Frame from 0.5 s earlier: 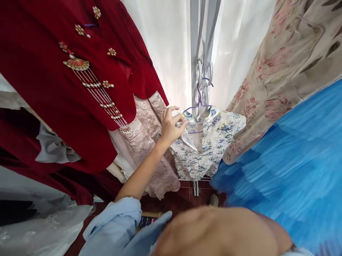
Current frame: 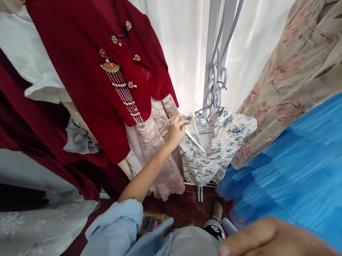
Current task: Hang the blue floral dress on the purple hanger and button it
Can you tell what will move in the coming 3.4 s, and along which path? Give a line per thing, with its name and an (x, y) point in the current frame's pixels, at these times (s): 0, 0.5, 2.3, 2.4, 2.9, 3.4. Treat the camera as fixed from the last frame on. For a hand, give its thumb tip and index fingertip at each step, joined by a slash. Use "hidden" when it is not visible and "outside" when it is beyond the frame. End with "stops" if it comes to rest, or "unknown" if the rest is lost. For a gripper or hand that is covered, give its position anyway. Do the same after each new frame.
blue floral dress: (214, 146) (216, 144) (256, 163) (248, 162) (211, 157) (195, 137)
left hand: (184, 124)/(189, 124) (188, 123)/(191, 113) unknown

